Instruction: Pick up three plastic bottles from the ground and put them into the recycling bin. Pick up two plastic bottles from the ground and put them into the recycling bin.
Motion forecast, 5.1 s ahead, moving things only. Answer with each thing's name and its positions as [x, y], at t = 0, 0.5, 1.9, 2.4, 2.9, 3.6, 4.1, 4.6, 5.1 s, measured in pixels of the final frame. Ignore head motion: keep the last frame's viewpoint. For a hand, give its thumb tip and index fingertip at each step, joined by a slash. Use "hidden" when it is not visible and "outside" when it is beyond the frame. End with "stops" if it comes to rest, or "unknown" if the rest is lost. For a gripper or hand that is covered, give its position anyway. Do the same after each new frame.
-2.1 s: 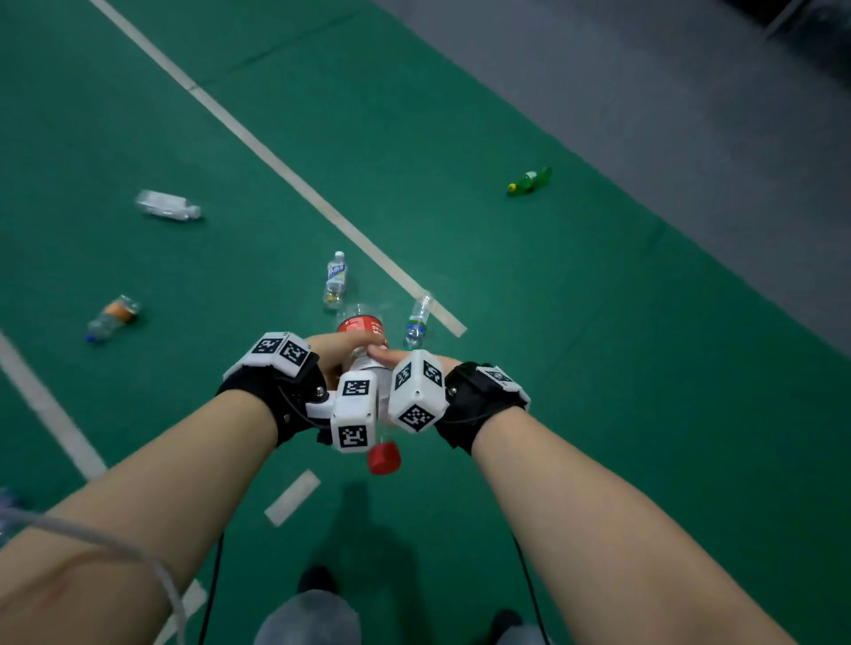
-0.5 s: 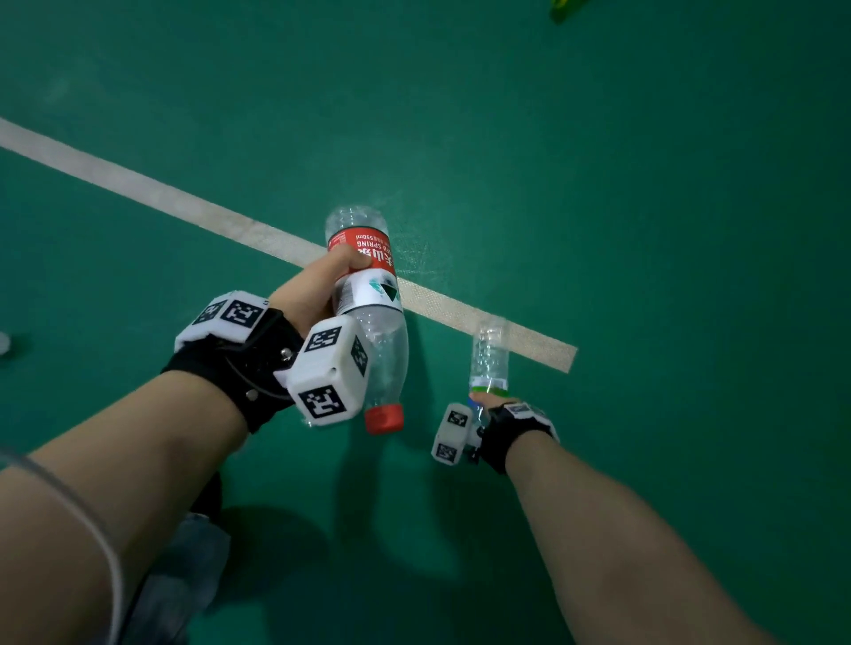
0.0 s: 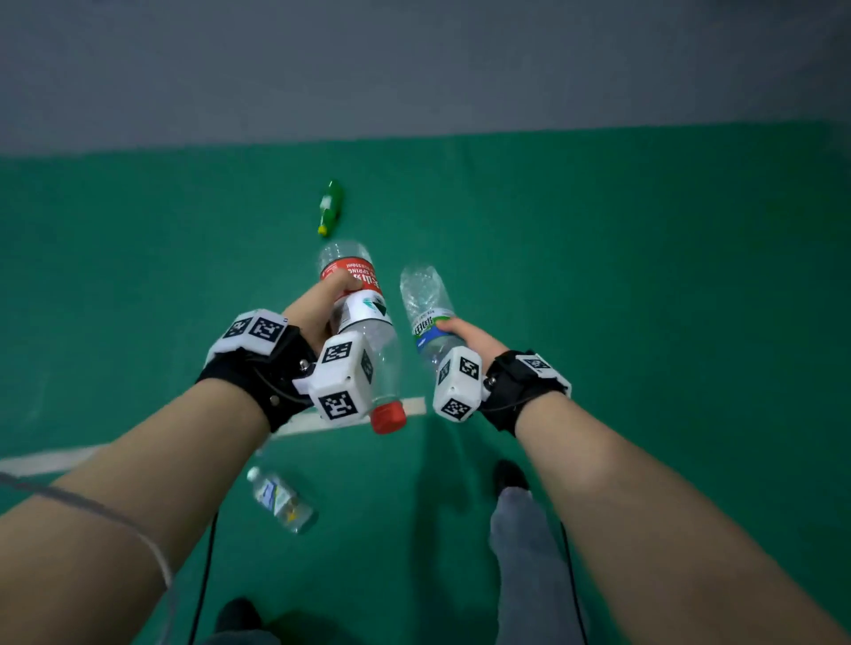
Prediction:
clear bottle with red label and red cap: [364, 326] hidden hidden outside outside outside outside hidden hidden
clear bottle with blue-green label: [432, 323] hidden hidden outside outside outside hidden hidden hidden
right hand: [433, 329]/[433, 346] outside unknown

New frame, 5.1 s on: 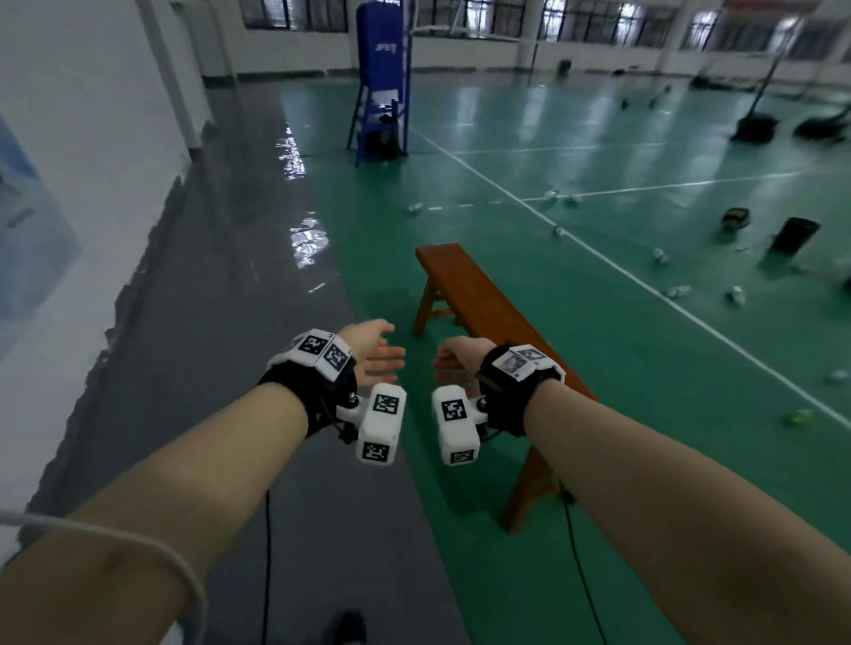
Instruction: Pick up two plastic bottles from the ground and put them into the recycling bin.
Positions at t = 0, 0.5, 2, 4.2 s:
left hand: [395, 329]/[393, 344] [375, 157]/[376, 164] [359, 77]/[360, 77] [410, 175]/[410, 177]
right hand: [440, 352]/[444, 356] [406, 166]/[404, 163] [384, 76]/[381, 76] [414, 192]/[413, 189]

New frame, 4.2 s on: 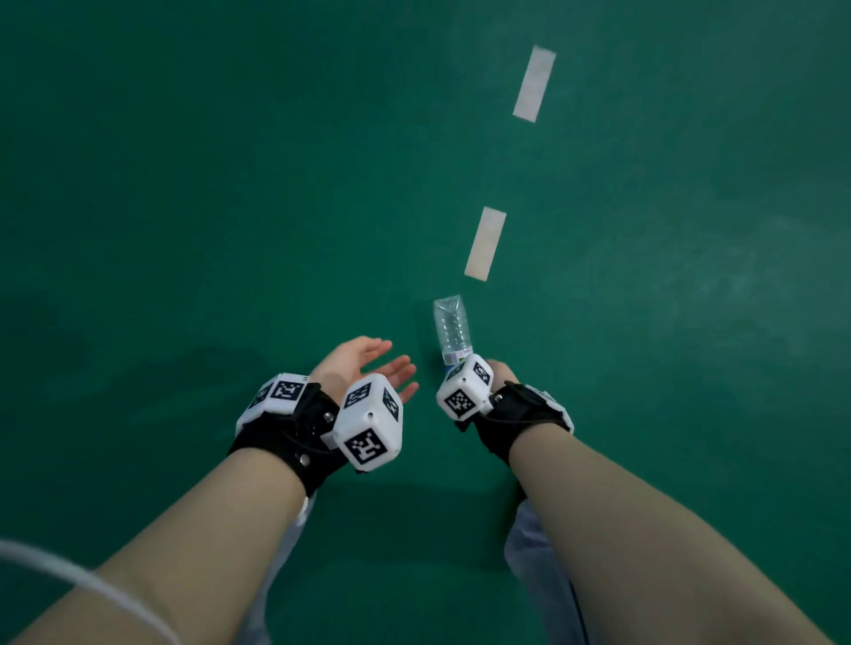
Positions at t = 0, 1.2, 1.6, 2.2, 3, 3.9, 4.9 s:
clear bottle with blue-green label and green cap: [455, 343] hidden hidden hidden outside outside hidden

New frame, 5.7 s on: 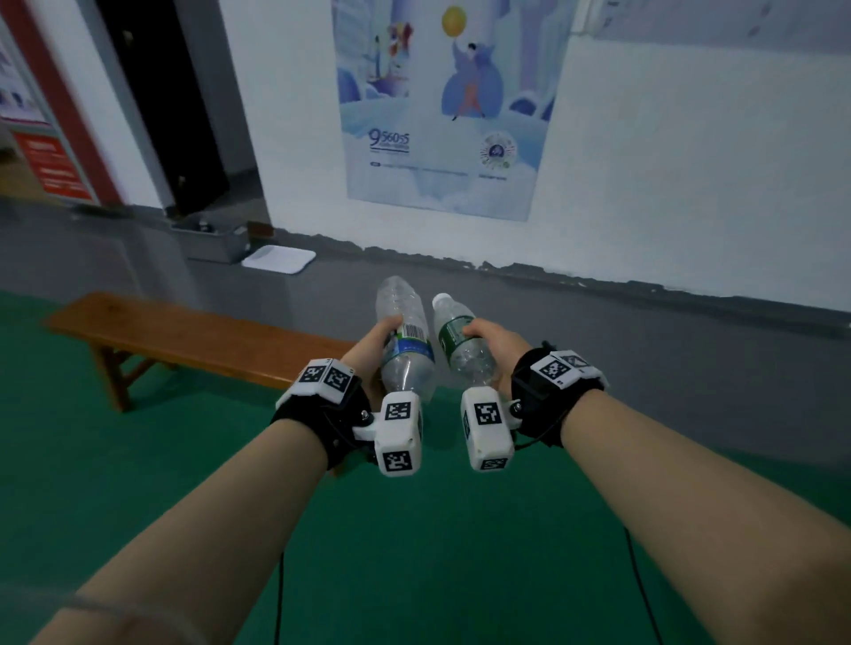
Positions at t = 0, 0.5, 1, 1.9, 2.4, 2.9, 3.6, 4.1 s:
clear bottle with blue-green label and green cap: [406, 339] [455, 195] [415, 142] [253, 128] [210, 133] [179, 138] [167, 148] hidden
small bottle with dark green label and white cap: [461, 338] [482, 198] [433, 143] [263, 129] [224, 131] [202, 137] hidden hidden
left hand: [407, 317]/[425, 343] [458, 181]/[466, 200] [417, 127]/[422, 146] [255, 114]/[254, 130] [208, 123]/[210, 134] [178, 128]/[179, 139] [152, 138]/[153, 142] [101, 123]/[103, 124]
right hand: [454, 329]/[457, 342] [479, 187]/[479, 196] [427, 131]/[428, 144] [261, 122]/[261, 131] [220, 123]/[225, 135] [196, 130]/[203, 140] [178, 135]/[181, 141] [107, 122]/[108, 121]

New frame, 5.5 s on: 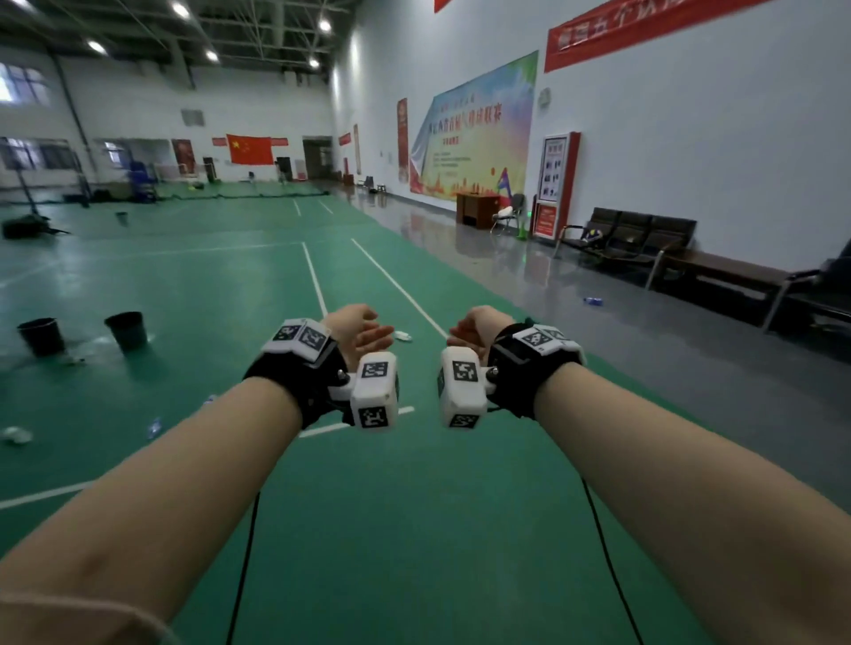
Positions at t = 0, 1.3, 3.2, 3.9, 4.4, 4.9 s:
clear white-capped bottle with blue, white and yellow label: hidden [449, 363] [449, 363] [449, 353] [454, 282] [492, 258]
left hand: [373, 317]/[379, 325] [427, 204]/[427, 206] [428, 328]/[430, 327] [434, 335]/[434, 335] [456, 277]/[456, 279] [495, 255]/[493, 257]
right hand: [465, 324]/[461, 327] [451, 201]/[455, 204] [445, 340]/[443, 336] [448, 348]/[450, 351] unknown

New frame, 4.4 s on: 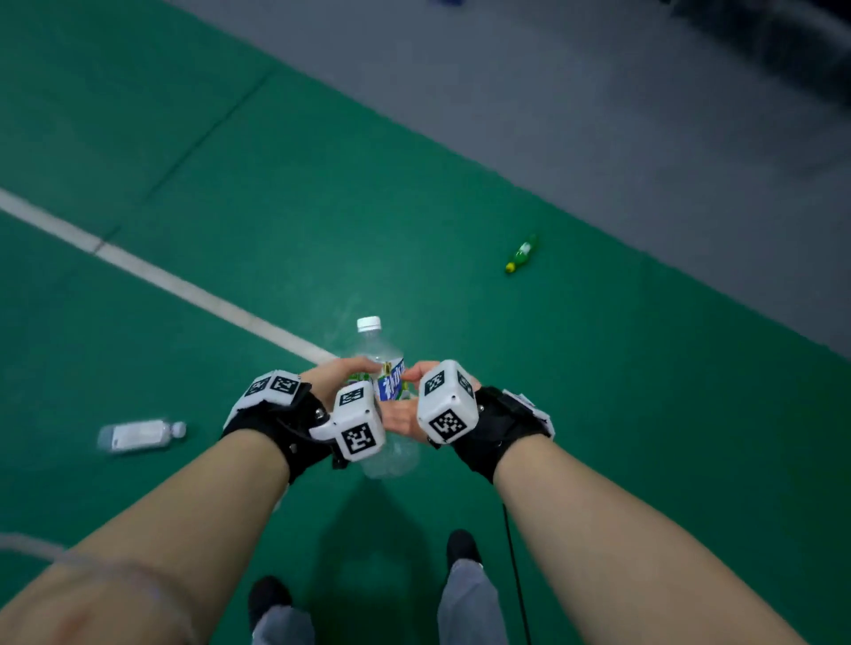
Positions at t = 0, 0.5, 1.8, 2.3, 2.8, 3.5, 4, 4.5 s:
clear white-capped bottle with blue, white and yellow label: [382, 395] [549, 179] [528, 167] [558, 147] [591, 126] outside outside hidden
green bottle with yellow cap: [521, 254] [521, 254] [521, 254] [570, 218] [639, 166] outside outside hidden
left hand: [380, 370]/[388, 382] [575, 157]/[560, 171] [532, 147]/[533, 156] unknown

